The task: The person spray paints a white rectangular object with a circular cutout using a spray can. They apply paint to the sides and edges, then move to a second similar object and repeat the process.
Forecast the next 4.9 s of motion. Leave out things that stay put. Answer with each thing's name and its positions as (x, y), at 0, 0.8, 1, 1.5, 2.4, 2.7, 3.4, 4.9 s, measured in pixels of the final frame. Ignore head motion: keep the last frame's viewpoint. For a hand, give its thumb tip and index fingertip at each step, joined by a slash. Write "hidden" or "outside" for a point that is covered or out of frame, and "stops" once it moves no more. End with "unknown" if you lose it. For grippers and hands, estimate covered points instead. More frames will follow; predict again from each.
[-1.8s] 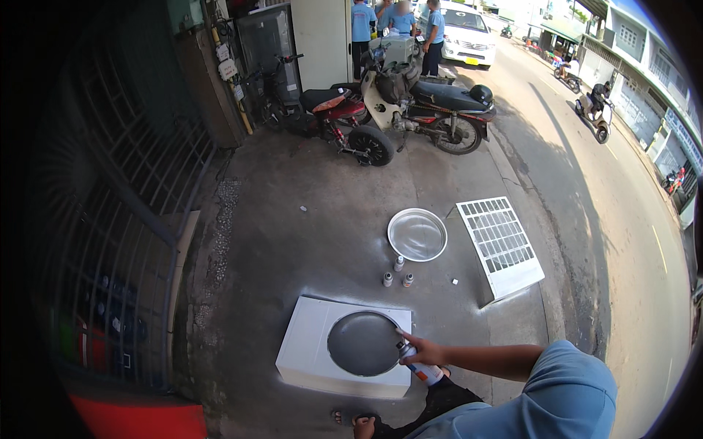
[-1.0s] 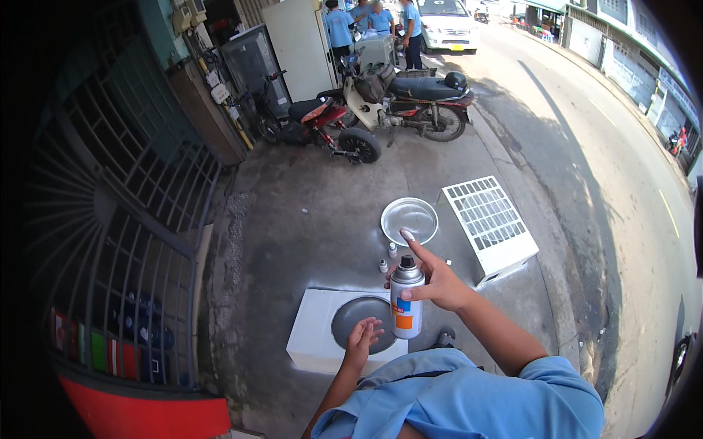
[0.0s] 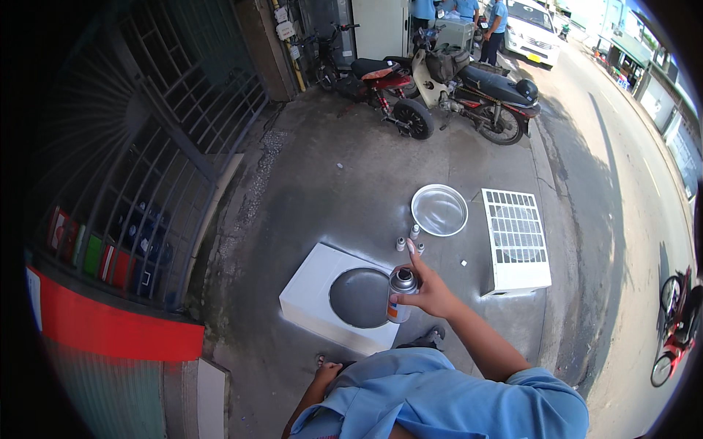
white spray paint can with orange and blue label: (401, 294) (340, 321) (327, 340) (321, 309) (341, 316) (347, 311) (388, 332) (506, 415)
left hand: (341, 364)/(339, 367) (332, 389)/(320, 384) (336, 394)/(323, 388) (328, 384)/(319, 383) (332, 384)/(323, 382) (333, 385)/(323, 383) (333, 380)/(322, 380) (342, 414)/(336, 417)
right hand: (395, 297)/(413, 238) (330, 303)/(331, 306) (313, 341)/(313, 333) (311, 310)/(311, 300) (332, 318)/(331, 309) (336, 309)/(339, 299) (376, 331)/(379, 319) (493, 407)/(502, 389)

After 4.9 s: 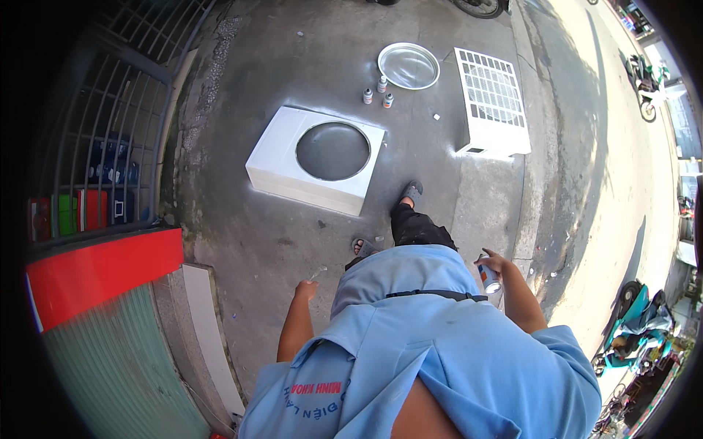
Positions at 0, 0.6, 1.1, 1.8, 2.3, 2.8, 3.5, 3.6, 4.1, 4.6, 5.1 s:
white spray paint can with orange and blue label: (489, 275) (572, 224) (561, 170) (499, 145) (462, 104) (422, 69) (391, 107) (380, 108) (366, 114) (358, 109) (374, 113)
left hand: (318, 281)/(313, 287) (378, 217)/(372, 218) (420, 221)/(410, 229) (338, 204)/(327, 209) (364, 178)/(363, 186) (370, 176)/(372, 188) (436, 164)/(420, 180) (432, 162)/(411, 181) (421, 163)/(400, 175) stops
right hand: (475, 263)/(482, 245) (563, 233)/(565, 174) (558, 148)/(565, 111) (501, 128)/(516, 131) (464, 155)/(458, 141) (407, 69)/(394, 58) (379, 112)/(372, 106) (370, 113)/(363, 106) (356, 119)/(351, 112) (347, 113)/(342, 106) (363, 117)/(358, 109)

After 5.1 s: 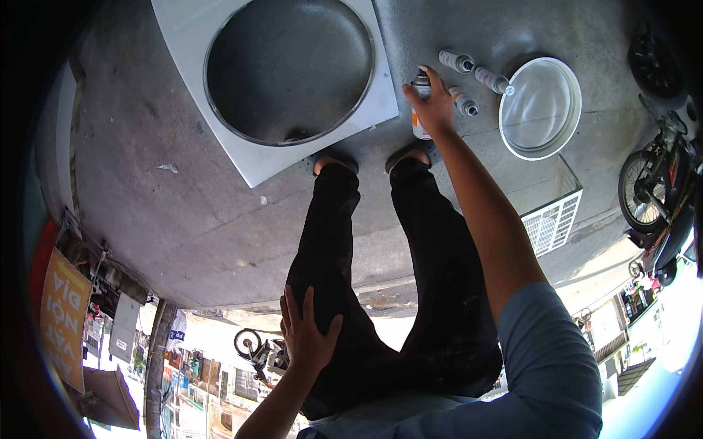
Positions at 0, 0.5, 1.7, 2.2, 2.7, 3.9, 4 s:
white spray paint can with orange and blue label: (423, 106) (442, 68) (411, 75) (408, 91) (409, 90) (345, 60) (324, 68)
right hand: (403, 87)/(422, 66) (426, 56)/(452, 32) (392, 65)/(397, 43) (388, 84)/(391, 63) (389, 81)/(394, 58) (379, 152)/(388, 131) (375, 158)/(384, 136)

